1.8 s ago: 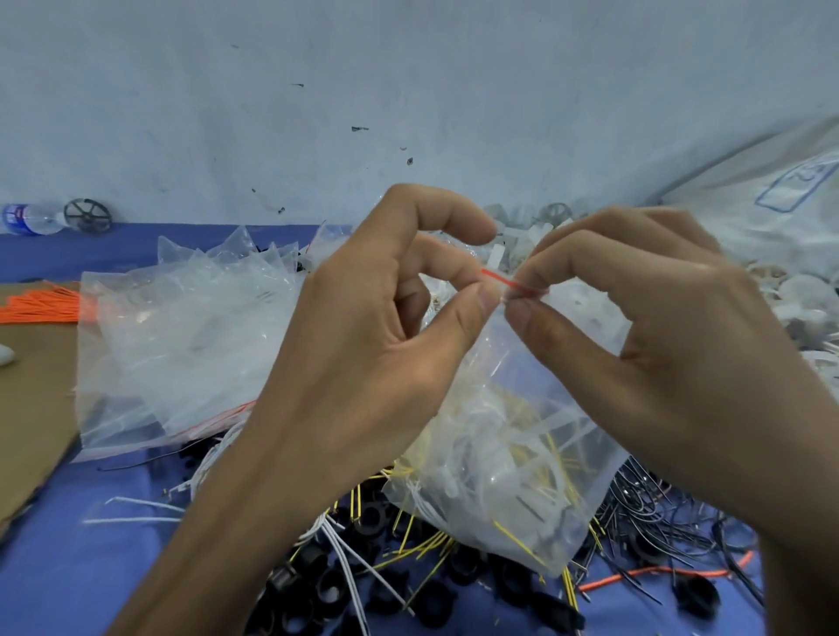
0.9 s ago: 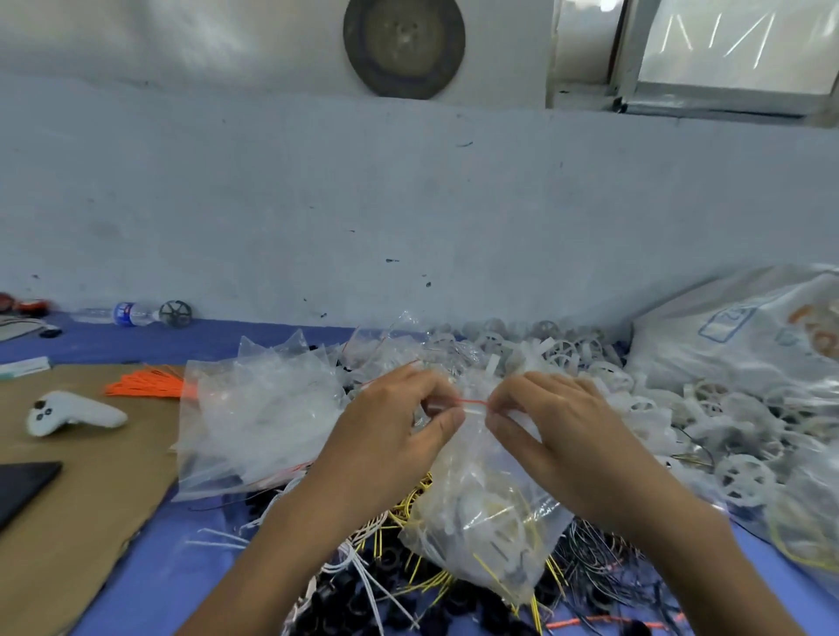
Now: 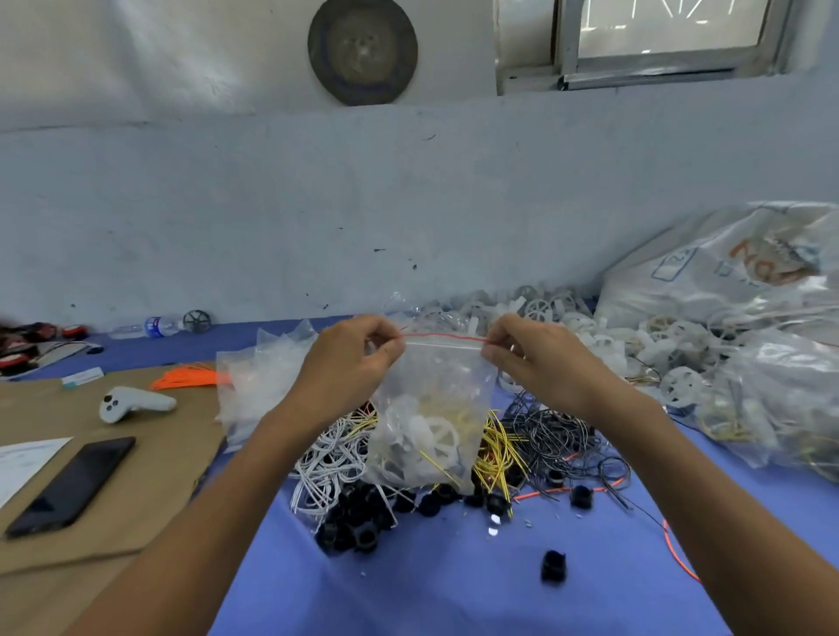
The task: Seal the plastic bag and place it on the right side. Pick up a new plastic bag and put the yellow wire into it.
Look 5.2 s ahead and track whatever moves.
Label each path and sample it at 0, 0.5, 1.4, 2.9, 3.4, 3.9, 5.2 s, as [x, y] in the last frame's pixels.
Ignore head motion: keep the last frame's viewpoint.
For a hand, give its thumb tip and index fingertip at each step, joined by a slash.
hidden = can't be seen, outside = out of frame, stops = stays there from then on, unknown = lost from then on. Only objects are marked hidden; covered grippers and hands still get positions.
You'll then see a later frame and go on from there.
filled zip bag with red seal: [430, 417] [436, 447] [450, 454] outside [793, 404] [737, 395] [737, 395]
clear zip bag with white seal: hidden hidden hidden hidden [296, 391] hidden [414, 391]
left hand: [403, 342]/[403, 344] [454, 376]/[448, 365] [398, 394]/[397, 396] [392, 446]/[391, 436] unknown
right hand: [486, 347]/[489, 350] [454, 356]/[461, 363] [496, 362]/[497, 367] [783, 455]/outside unknown

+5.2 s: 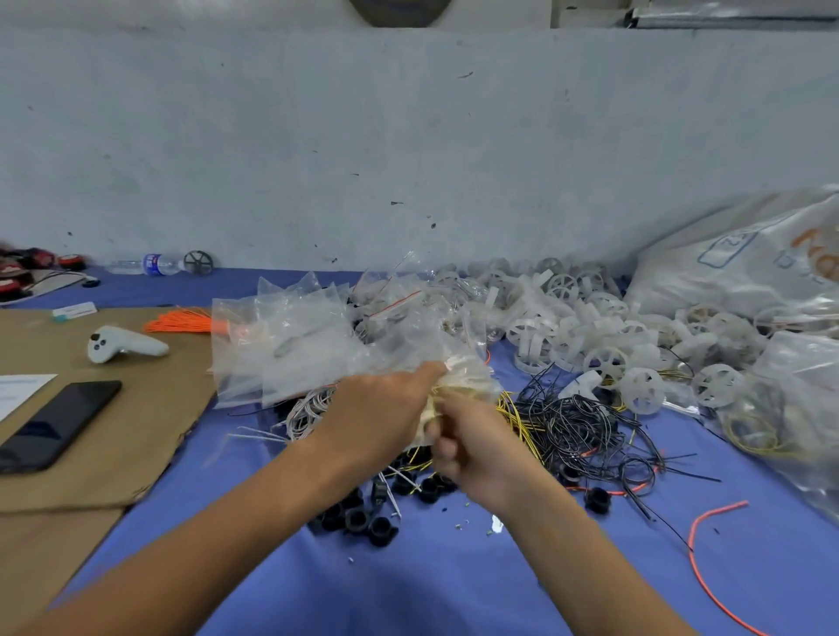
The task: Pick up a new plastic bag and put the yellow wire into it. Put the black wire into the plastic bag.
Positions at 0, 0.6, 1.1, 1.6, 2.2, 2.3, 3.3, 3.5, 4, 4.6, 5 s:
clear zip bag with white seal: [426, 367] [431, 359] [343, 357] [361, 361] [363, 372] [364, 374] [348, 346] [406, 377] [414, 408] [433, 395] [442, 393]
coiled yellow wire: hidden hidden hidden [429, 395] [473, 325] [499, 311] hidden hidden [407, 400] [430, 387] [437, 382]
coiled black wire: hidden hidden hidden hidden hidden hidden hidden hidden hidden [610, 390] [619, 321]
left hand: [416, 412]/[437, 378] [447, 451]/[475, 420] [318, 330]/[333, 304] [332, 337]/[347, 314] [352, 338]/[354, 330] [354, 340]/[355, 335] [403, 364]/[419, 334] [411, 363]/[429, 338] [386, 359]/[397, 344] [412, 352]/[422, 346] [422, 344]/[428, 338]
right hand: [439, 404]/[432, 393] [450, 431]/[456, 411] [429, 421]/[433, 402] [444, 414]/[424, 384] [497, 322]/[489, 326] [526, 313]/[515, 312] [366, 390]/[354, 387] [383, 364]/[377, 363] [501, 416]/[486, 410] [625, 377]/[614, 385] [639, 317]/[638, 297]

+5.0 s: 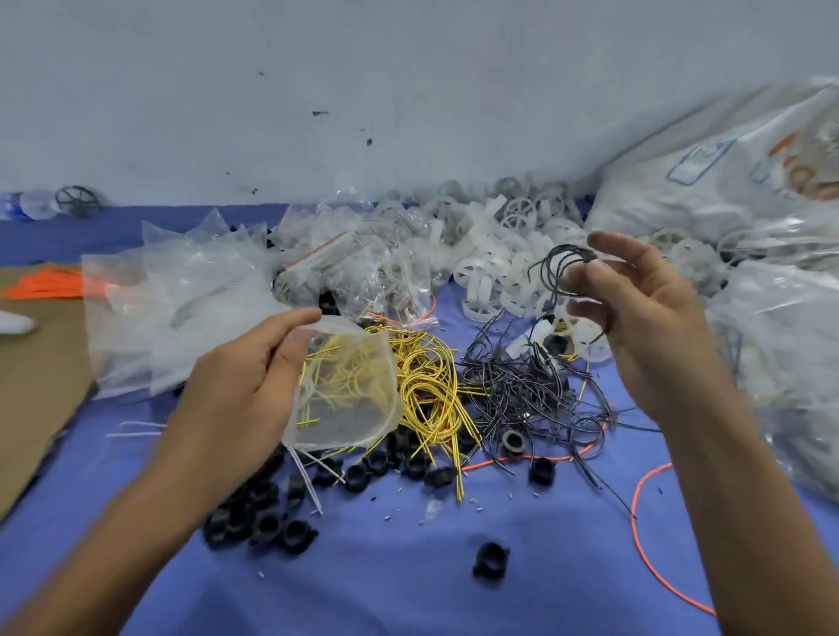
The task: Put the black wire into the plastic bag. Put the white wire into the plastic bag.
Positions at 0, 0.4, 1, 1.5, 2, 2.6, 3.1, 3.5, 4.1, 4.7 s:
clear zip bag with white seal: [341, 387] [339, 392] [339, 391] [333, 353] [182, 266] [181, 315] [266, 343] [310, 369] [272, 340] [257, 350]
coiled yellow wire: [334, 374] hidden hidden hidden [204, 323] [169, 400] [288, 361] [270, 390] [245, 432] [235, 438]
coiled black wire: [566, 273] [425, 346] [368, 362] [255, 330] [166, 305] [147, 377] hidden hidden hidden hidden
coiled white wire: hidden hidden hidden hidden hidden [281, 414] [392, 357] hidden hidden hidden
left hand: [305, 329]/[322, 313] [335, 342]/[348, 319] [323, 333]/[340, 309] [297, 322]/[317, 287] [49, 135]/[108, 139] [72, 208]/[120, 208] [224, 267]/[250, 260] [283, 307]/[319, 292] [208, 243]/[230, 269] [191, 253]/[228, 271]
right hand: [590, 267]/[591, 241] [450, 338]/[430, 321] [393, 323]/[362, 313] [324, 315]/[324, 334] [232, 397]/[219, 397] [286, 413]/[286, 391] [351, 316]/[321, 309] [305, 364]/[296, 394] [314, 422]/[303, 436] [319, 409]/[319, 412]

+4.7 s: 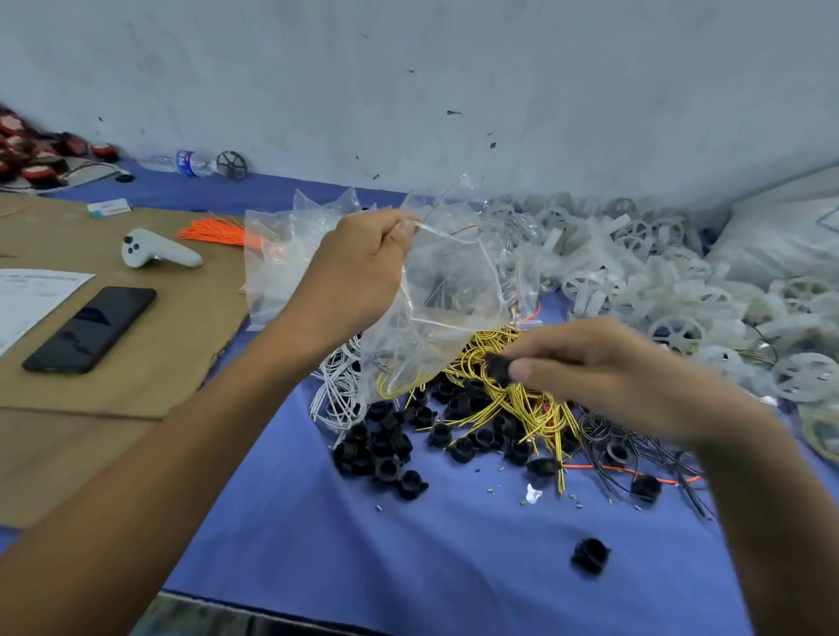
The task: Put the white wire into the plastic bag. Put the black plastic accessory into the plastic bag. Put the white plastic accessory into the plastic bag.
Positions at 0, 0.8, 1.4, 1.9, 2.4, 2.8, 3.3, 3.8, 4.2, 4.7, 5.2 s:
clear zip bag with white seal: [430, 312] [455, 313] [464, 302] [457, 318] [434, 332] [440, 340] [432, 332] [431, 316] [427, 307] [440, 332] [430, 347]
coiled yellow wire: [399, 382] [416, 363] [412, 365] [409, 366] [398, 379] [405, 398] [401, 402] hidden hidden hidden hidden
white plastic spoked wheel: hidden hidden hidden [688, 176] [477, 305] [403, 370] [396, 370] [404, 355] [397, 343] [400, 372] [394, 383]
white plastic spoked wheel: hidden hidden [597, 283] [670, 201] [519, 274] [486, 274] [437, 358] [427, 340] [422, 330] [427, 362] [427, 378]
small clear parts packet: hidden hidden hidden hidden hidden hidden hidden [495, 278] [487, 257] [560, 153] [454, 297]
left hand: [404, 219]/[419, 240] [437, 230]/[458, 232] [445, 239]/[468, 229] [447, 239]/[468, 235] [449, 233]/[446, 269] [445, 239]/[456, 270] [421, 226]/[418, 256] [403, 227]/[428, 229] [402, 223]/[422, 225] [437, 232]/[460, 260] [425, 244]/[442, 248]
right hand: [509, 369]/[494, 373] [622, 275]/[621, 271] [588, 282]/[593, 271] [704, 174]/[681, 179] [458, 308]/[434, 298] [516, 263]/[507, 264] [506, 269]/[489, 237] [485, 290]/[475, 292] [505, 259]/[499, 260] [609, 169]/[586, 156] [463, 331]/[448, 329]

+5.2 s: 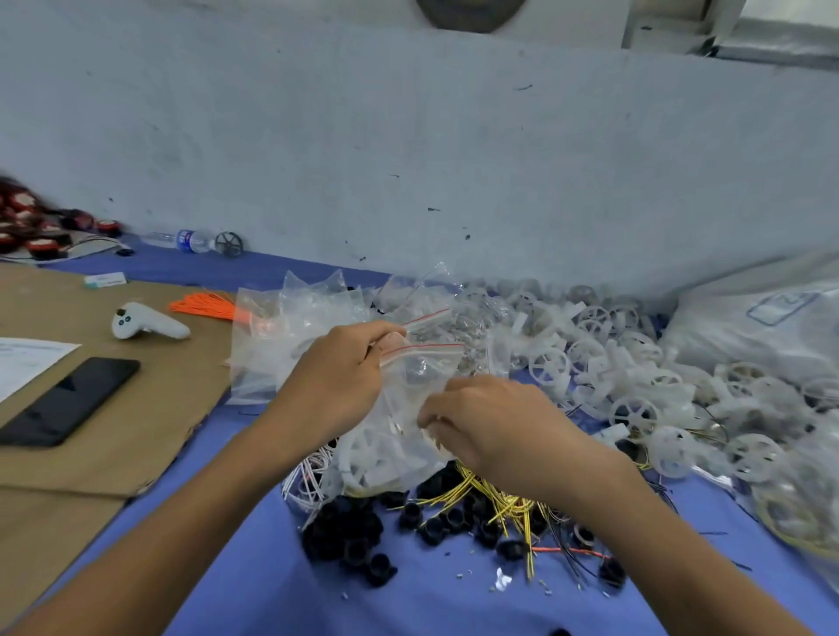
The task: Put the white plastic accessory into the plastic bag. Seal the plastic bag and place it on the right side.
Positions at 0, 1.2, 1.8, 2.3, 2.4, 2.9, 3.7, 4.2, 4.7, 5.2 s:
clear zip bag with white seal: [400, 426] [425, 459] [438, 461] [469, 470] [471, 493] [437, 532] [461, 521] [416, 480] stops
coiled yellow wire: hidden [419, 529] [427, 533] [455, 538] [460, 565] [466, 583] [401, 560] [395, 540] stops
white plastic spoked wheel: [396, 456] [419, 498] [429, 500] [469, 517] [473, 544] [440, 553] [428, 555] [416, 529] stops
small clear parts packet: [422, 380] [436, 429] [448, 428] [456, 447] [468, 457] hidden hidden [449, 459] [454, 460] [444, 458]
left hand: [398, 334]/[413, 336] [411, 370]/[399, 352] [390, 425]/[397, 404] [384, 393]/[384, 393] [400, 404]/[403, 409] [412, 420]/[417, 413] [445, 414]/[446, 404] [385, 381]/[388, 380] [367, 381]/[368, 382] [353, 380]/[356, 380]
right hand: [429, 412]/[416, 410] [495, 376]/[520, 385] [501, 377]/[524, 396] [546, 372]/[584, 388] [533, 376]/[567, 396] [417, 417]/[412, 407] [450, 424]/[460, 429] [521, 461]/[525, 462] [524, 452]/[534, 459] [521, 447]/[521, 444]

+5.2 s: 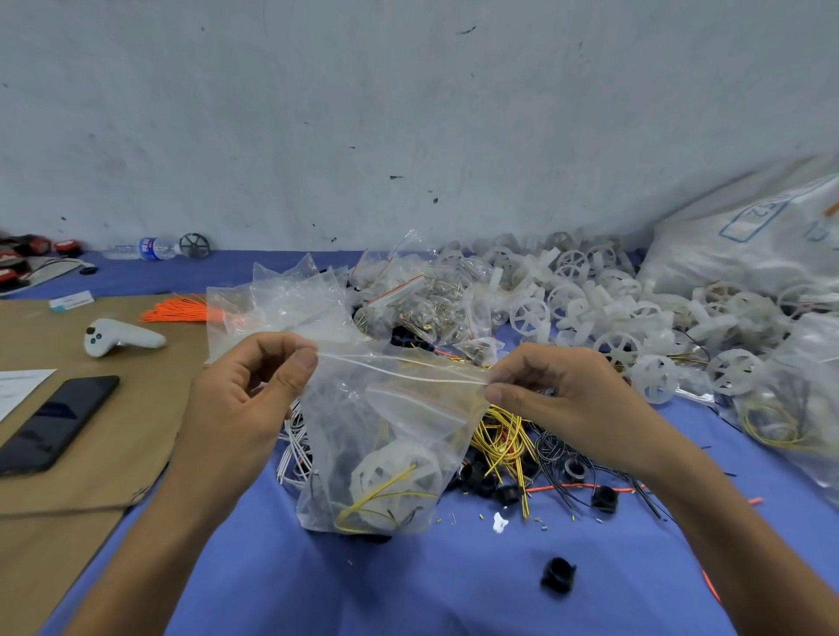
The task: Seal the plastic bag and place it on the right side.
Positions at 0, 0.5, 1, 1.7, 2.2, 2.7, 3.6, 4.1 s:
clear zip bag with white seal: [384, 443] [393, 440] [408, 460] [427, 459] [487, 435] [722, 447] outside hidden
coiled yellow wire: [376, 496] [376, 496] [388, 506] [423, 516] [499, 496] hidden hidden hidden
white plastic spoked wheel: [395, 485] [397, 485] [408, 491] [443, 499] [516, 481] hidden hidden hidden
small clear parts packet: [413, 417] [418, 414] [426, 423] [440, 437] [500, 418] hidden hidden hidden
left hand: [309, 355]/[314, 355] [333, 346]/[316, 314] [463, 388]/[456, 387] [404, 384]/[397, 387] [389, 361]/[385, 363] unknown
right hand: [489, 395]/[489, 391] [482, 393]/[487, 396] [473, 396]/[473, 396] [503, 382]/[508, 391] [596, 366]/[603, 376] unknown

